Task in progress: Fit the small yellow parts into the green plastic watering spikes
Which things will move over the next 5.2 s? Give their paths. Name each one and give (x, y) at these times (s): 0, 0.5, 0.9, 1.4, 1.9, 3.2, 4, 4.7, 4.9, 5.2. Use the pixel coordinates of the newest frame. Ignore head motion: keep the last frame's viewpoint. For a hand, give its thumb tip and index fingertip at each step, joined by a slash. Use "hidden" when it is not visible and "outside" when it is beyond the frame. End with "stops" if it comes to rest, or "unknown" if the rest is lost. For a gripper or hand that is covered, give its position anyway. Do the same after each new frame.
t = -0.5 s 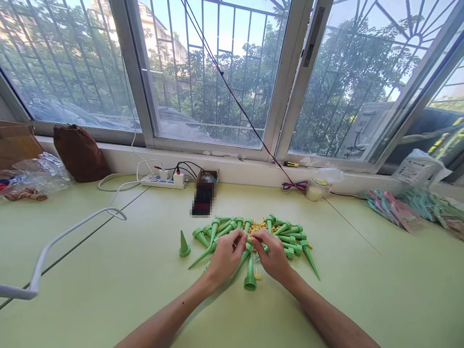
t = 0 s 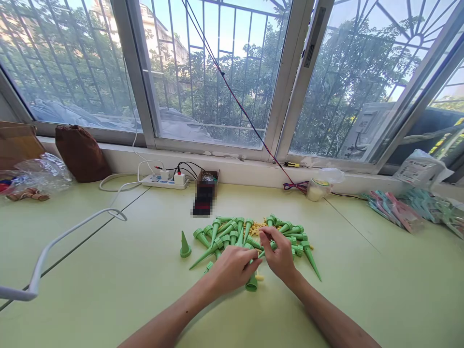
green plastic watering spike: (252, 281) (252, 285) (252, 289) (254, 288) (241, 250) (238, 248) (237, 245) hidden hidden hidden
green plastic watering spike: (248, 248) (248, 248) (248, 248) (248, 248) (245, 267) (249, 262) stops
left hand: (259, 259)/(249, 271) (257, 268)/(248, 280) (258, 272)/(249, 284) (263, 273)/(253, 284) (252, 245)/(249, 250) (249, 241)/(250, 241) (245, 236)/(250, 231) (238, 232)/(245, 234) (240, 232)/(246, 233) (242, 234)/(246, 237)
right hand: (263, 233)/(259, 235) (261, 234)/(257, 235) (260, 234)/(256, 236) (260, 234)/(256, 236) (259, 234)/(256, 236) (258, 236)/(254, 238) (257, 236)/(254, 238) (251, 244)/(248, 243) (252, 243)/(247, 242) (255, 239)/(249, 240)

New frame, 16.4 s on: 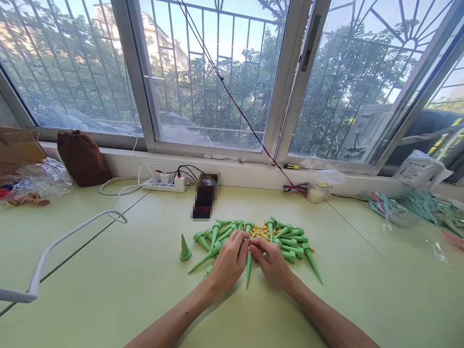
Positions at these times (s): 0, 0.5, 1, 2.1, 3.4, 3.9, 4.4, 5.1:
small yellow plastic part: hidden hidden hidden (251, 250) hidden hidden hidden (288, 324)
right hand: (251, 246)/(247, 250) (250, 246)/(250, 256) (249, 249)/(251, 259) (248, 252)/(246, 255) (249, 252)/(250, 259) (248, 253)/(249, 256) (249, 254)/(250, 259) (248, 246)/(245, 247)

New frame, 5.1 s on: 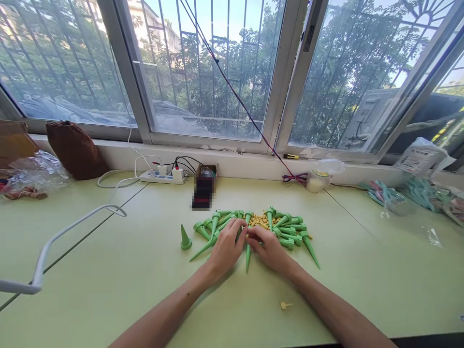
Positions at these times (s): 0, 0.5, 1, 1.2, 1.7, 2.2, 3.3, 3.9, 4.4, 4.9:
green plastic watering spike: hidden hidden hidden hidden (240, 236) (231, 234) (243, 242) (241, 249) (242, 253) (243, 254)
small yellow plastic part: (285, 305) (287, 327) (277, 288) (270, 274) (264, 246) (259, 220) (260, 229) (257, 234) (263, 231) (263, 232)
left hand: (244, 228)/(247, 230) (249, 229)/(253, 231) (249, 229)/(252, 232) (249, 229)/(252, 231) (248, 227)/(252, 231) (242, 218)/(242, 224) (258, 236)/(254, 244) (252, 242)/(258, 250) (253, 247)/(258, 253) (254, 246)/(259, 253)
right hand: (247, 235)/(243, 236) (278, 307)/(266, 278) (283, 266)/(279, 262) (282, 290)/(271, 276) (265, 264)/(263, 272) (264, 215)/(263, 214) (264, 224)/(261, 225) (260, 229)/(257, 233) (264, 228)/(264, 233) (264, 229)/(262, 235)

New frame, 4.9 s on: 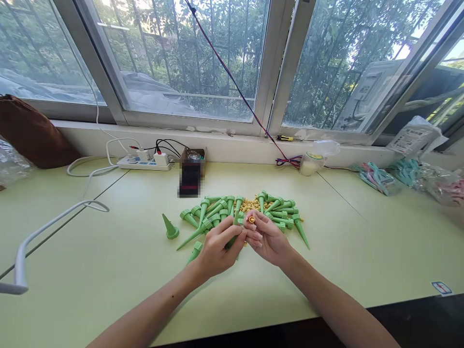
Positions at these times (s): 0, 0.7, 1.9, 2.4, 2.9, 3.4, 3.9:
green plastic watering spike: (231, 242) (222, 236) (219, 225) (220, 225) stops
small yellow plastic part: (252, 219) (254, 219) (243, 219) (236, 224) stops
left hand: (242, 234)/(248, 240) (234, 213)/(230, 226) (232, 208)/(228, 221) (233, 209)/(229, 223) stops
right hand: (252, 217)/(251, 222) (254, 216)/(255, 222) (243, 218)/(244, 221) (239, 225)/(238, 224) (236, 228)/(234, 228) (236, 228)/(234, 230) (236, 229)/(234, 225)

